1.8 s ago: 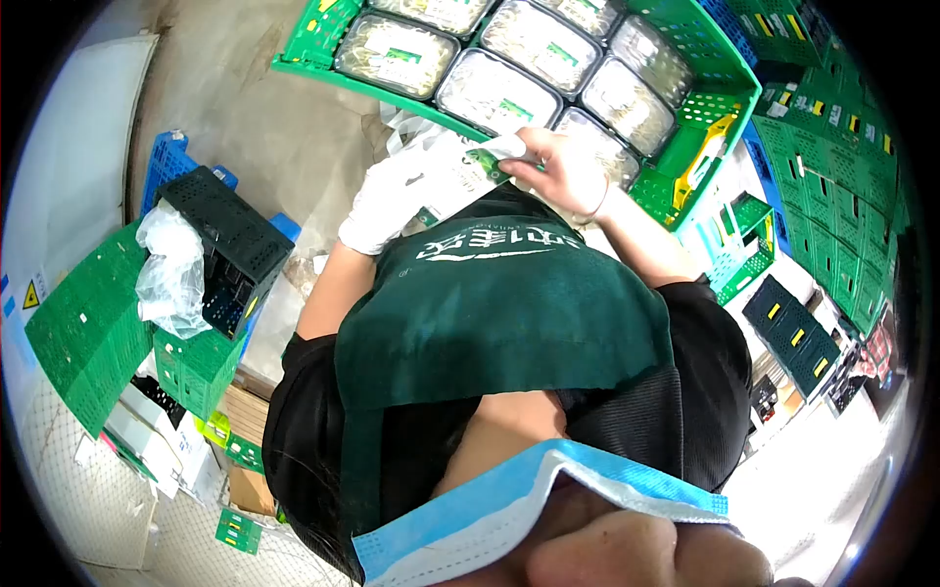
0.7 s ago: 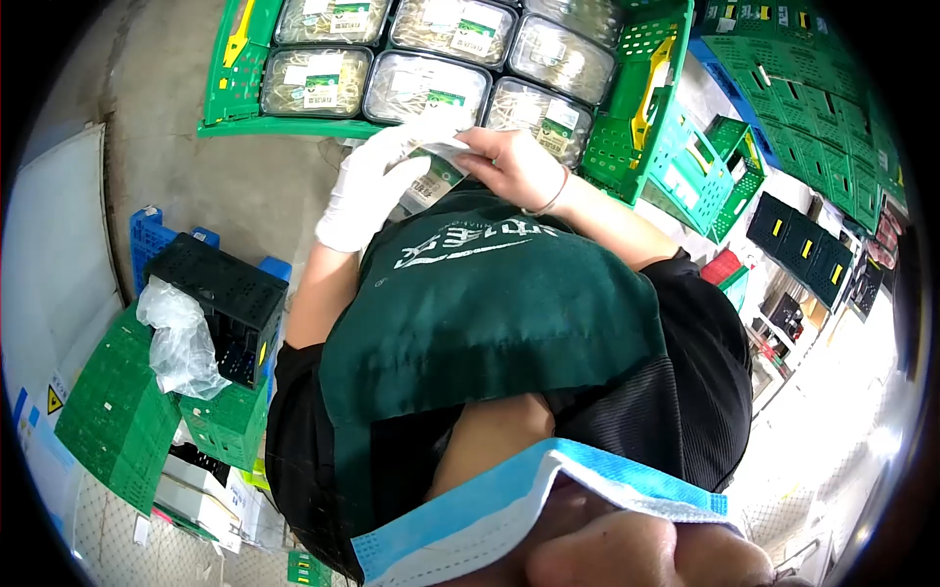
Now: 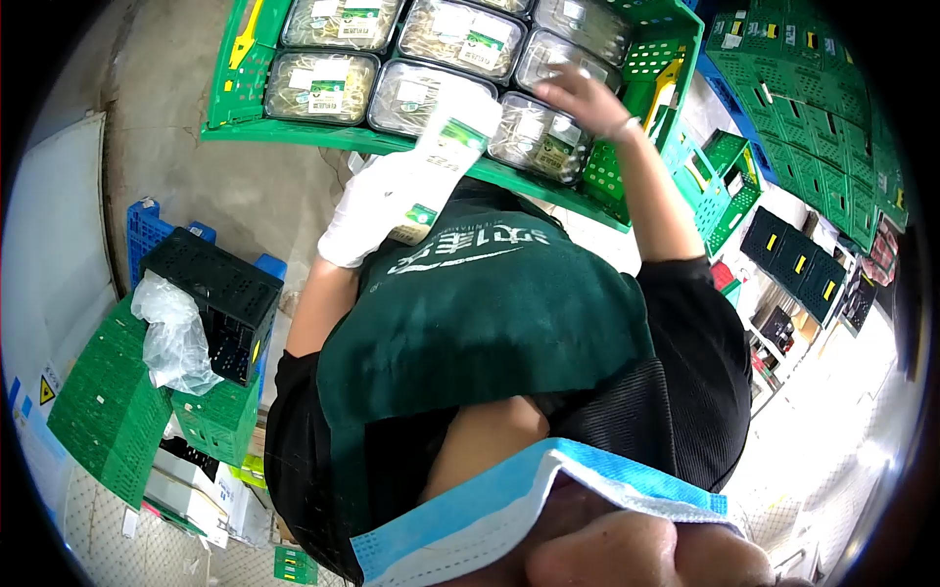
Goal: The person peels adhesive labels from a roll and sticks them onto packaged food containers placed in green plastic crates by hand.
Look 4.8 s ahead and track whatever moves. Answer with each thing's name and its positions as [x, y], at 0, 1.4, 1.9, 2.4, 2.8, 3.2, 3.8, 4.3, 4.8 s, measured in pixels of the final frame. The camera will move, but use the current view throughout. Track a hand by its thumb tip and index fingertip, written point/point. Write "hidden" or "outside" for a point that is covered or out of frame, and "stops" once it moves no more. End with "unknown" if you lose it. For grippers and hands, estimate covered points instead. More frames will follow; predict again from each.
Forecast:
strip of adhesive labels: [444, 158] [229, 40] outside [683, 149] [564, 202] [239, 274] [261, 173] [268, 124] [280, 135]
green crate of packaged sprouts: [455, 66] [468, 7] [594, 38] [734, 200] [753, 181] stops
left hand: [414, 185]/[421, 170] [219, 37]/[221, 31] outside [702, 129]/[699, 126] [535, 213]/[537, 183] [236, 250]/[231, 234] [253, 166]/[257, 141] [247, 154]/[250, 146] [275, 119]/[280, 107]
right hand: [539, 91]/[546, 68] [662, 42]/[701, 29] [733, 160]/[730, 168] [735, 266]/[740, 265] [609, 209]/[623, 183] [250, 268]/[254, 238] [363, 36]/outside outside [308, 89]/[309, 74]

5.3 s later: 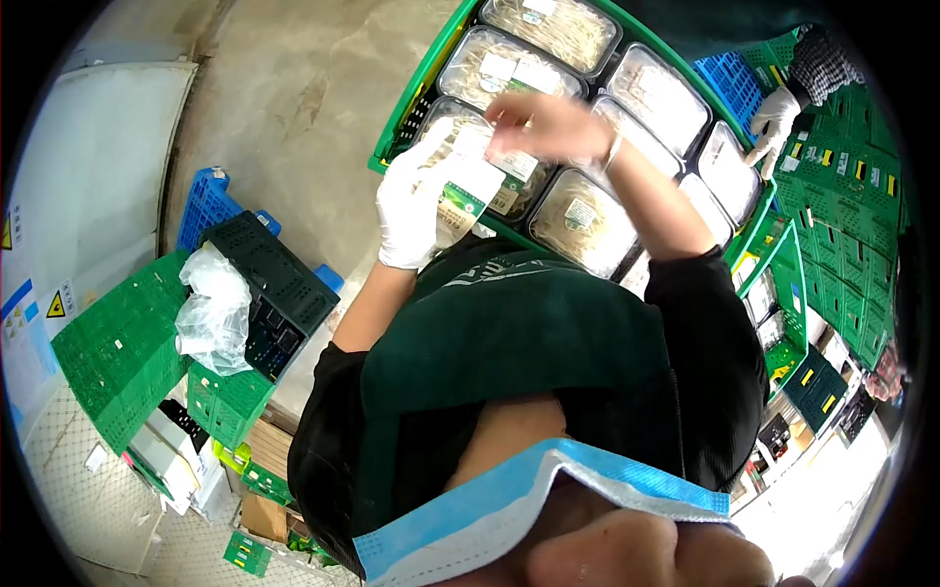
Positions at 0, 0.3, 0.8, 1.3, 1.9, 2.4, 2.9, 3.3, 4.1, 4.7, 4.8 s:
strip of adhesive labels: [464, 194] [492, 210] [498, 226] [561, 247] [560, 233] [553, 281] [515, 276] [512, 323] [533, 363] [620, 340] [636, 351]
left hand: [448, 176]/[446, 152] [470, 231]/[461, 205] [475, 225]/[476, 207] [555, 213]/[555, 208] [549, 240]/[546, 230] [541, 271]/[545, 251] [506, 283]/[506, 269] [508, 319]/[510, 303] [535, 352]/[540, 340] [606, 339]/[611, 323] [607, 342]/[609, 329]
right hand: [499, 145]/[501, 127] [569, 88]/[570, 72] [535, 206]/[535, 182] [584, 239]/[590, 204] [676, 118]/[686, 105] [587, 274]/[590, 258] [621, 180]/[642, 157] [531, 325]/[534, 315] [551, 360]/[556, 351] [667, 333]/[677, 311] [666, 363]/[661, 345]

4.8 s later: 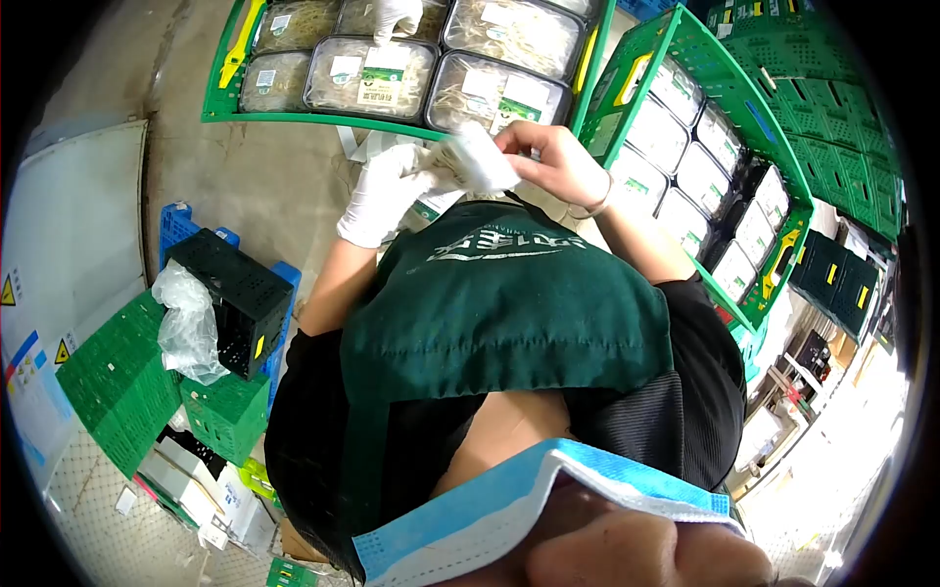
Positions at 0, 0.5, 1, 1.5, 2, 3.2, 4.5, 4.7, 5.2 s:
strip of adhesive labels: [467, 167] [459, 150] [446, 155] [397, 140] [287, 171] [205, 150] [237, 99] [289, 75] [315, 83]
left hand: [428, 174]/[428, 159] [444, 160]/[438, 152] [424, 158]/[424, 138] [380, 157]/[385, 146] [281, 174]/[288, 155] [196, 163]/[202, 156] [234, 99]/[241, 84] [283, 78]/[286, 75] [296, 92]/[300, 88]
right hand: [503, 154]/[497, 141] [508, 84]/[511, 74] [486, 121]/[483, 97] outside [299, 159]/[300, 143] [282, 18]/[290, 1] [250, 65]/[256, 53] [307, 26]/[317, 19] [364, 2]/outside

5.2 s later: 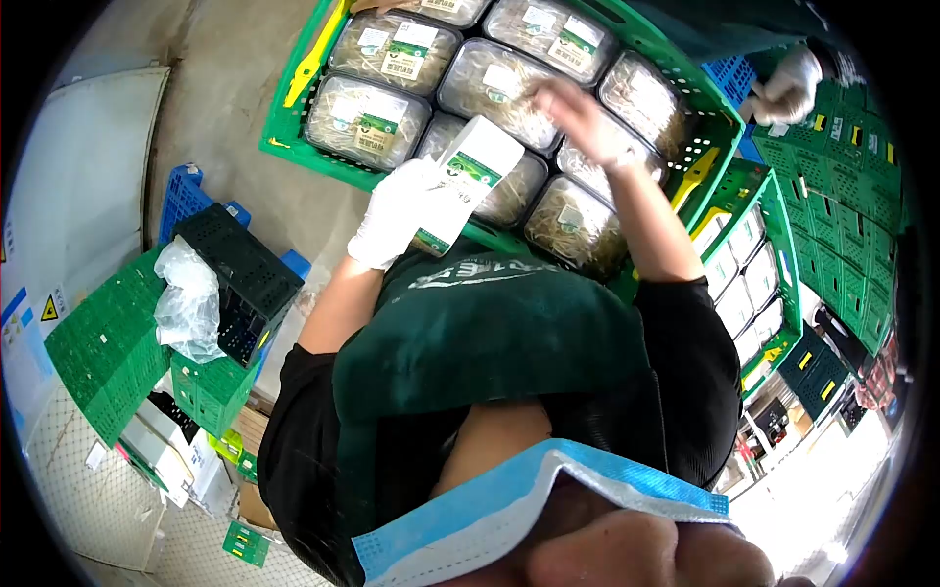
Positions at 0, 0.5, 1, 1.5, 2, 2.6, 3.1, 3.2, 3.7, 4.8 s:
strip of adhesive labels: [463, 182] [434, 231] [425, 266] [397, 238] [520, 262] [536, 256] [507, 209] [515, 210] [560, 230] [270, 240]
left hand: [440, 186]/[441, 177] [423, 229]/[426, 222] [421, 246]/[426, 237] [372, 247]/[378, 238] [514, 263]/[505, 251] [518, 251]/[523, 229] [487, 211]/[488, 206] [487, 209]/[490, 197] [548, 239]/[551, 222] [263, 222]/[272, 218]
right hand: [539, 103]/[541, 81] [546, 105]/[562, 87] [452, 254]/[452, 235] [503, 181]/[519, 140] [585, 228]/[589, 218] [582, 263]/[591, 235] [647, 171]/[654, 164] [633, 173]/[641, 164] [609, 212]/[609, 199] [360, 107]/[367, 95]

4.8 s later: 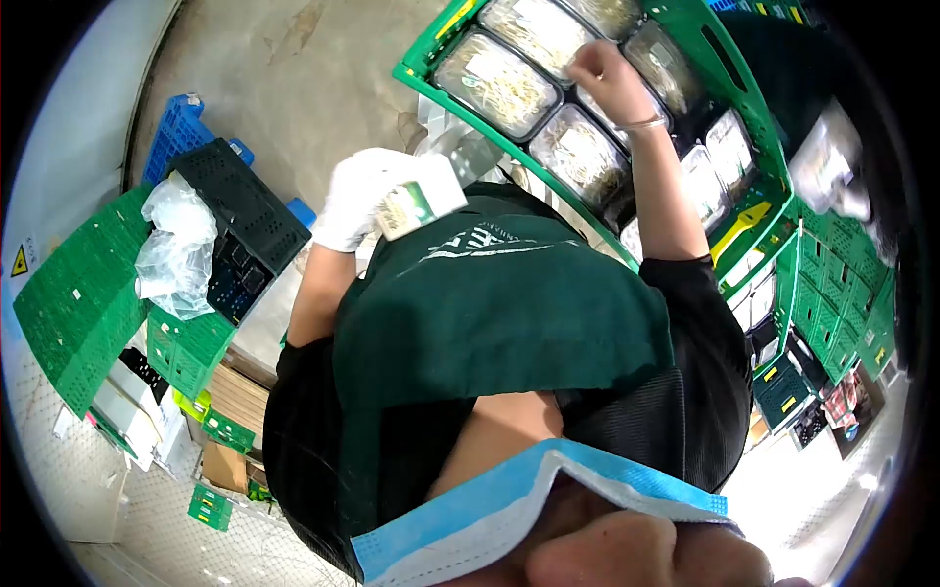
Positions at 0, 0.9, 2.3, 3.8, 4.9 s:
strip of adhesive labels: [419, 198] [429, 175] [515, 129] [562, 175] [615, 202]
left hand: [415, 174]/[423, 170] [437, 189]/[441, 170] [507, 122]/[504, 112] [576, 146]/[579, 128] [589, 213]/[587, 207]
right hand: [554, 83]/[557, 72] [544, 86]/[555, 79] [565, 86]/[567, 74] [594, 147]/[590, 134] [679, 155]/[681, 149]

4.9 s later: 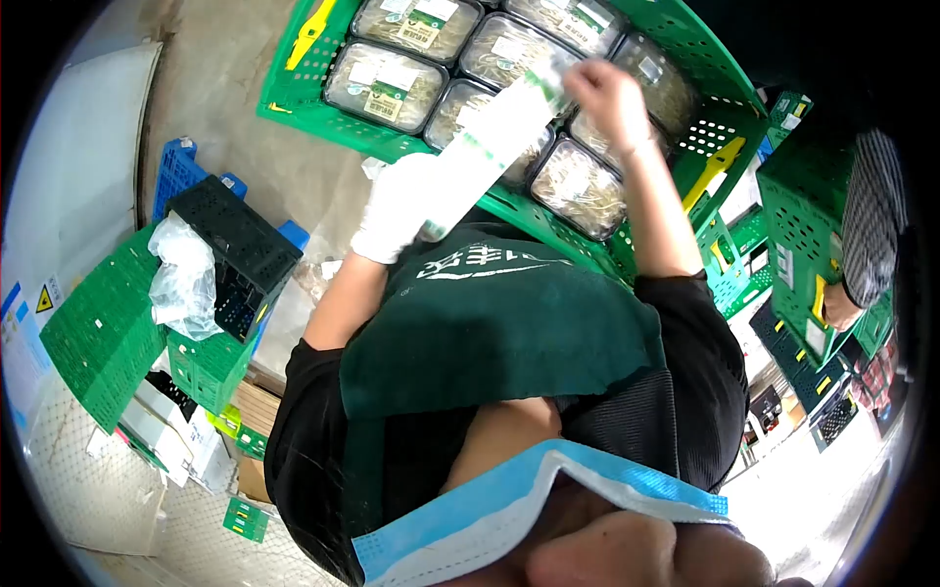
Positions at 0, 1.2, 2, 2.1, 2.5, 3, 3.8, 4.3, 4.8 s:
strip of adhesive labels: [473, 161] [424, 244] [453, 231] [486, 229] [474, 198] [508, 212] [500, 181] [539, 193] [328, 60]
left hand: [438, 182]/[441, 176] [411, 227]/[417, 219] [451, 218]/[461, 201] [476, 217]/[480, 207] [452, 200]/[455, 186] [482, 213]/[483, 203] [470, 179]/[476, 165] [533, 188]/[542, 174] [309, 63]/[314, 54]
right hand: [556, 87]/[566, 81] [436, 228]/[440, 212] [484, 220]/[484, 203] [515, 214]/[518, 198] [607, 186]/[617, 172] [553, 224]/[553, 205] [629, 137]/[647, 116] [591, 159]/[596, 148] [677, 107]/[703, 85]

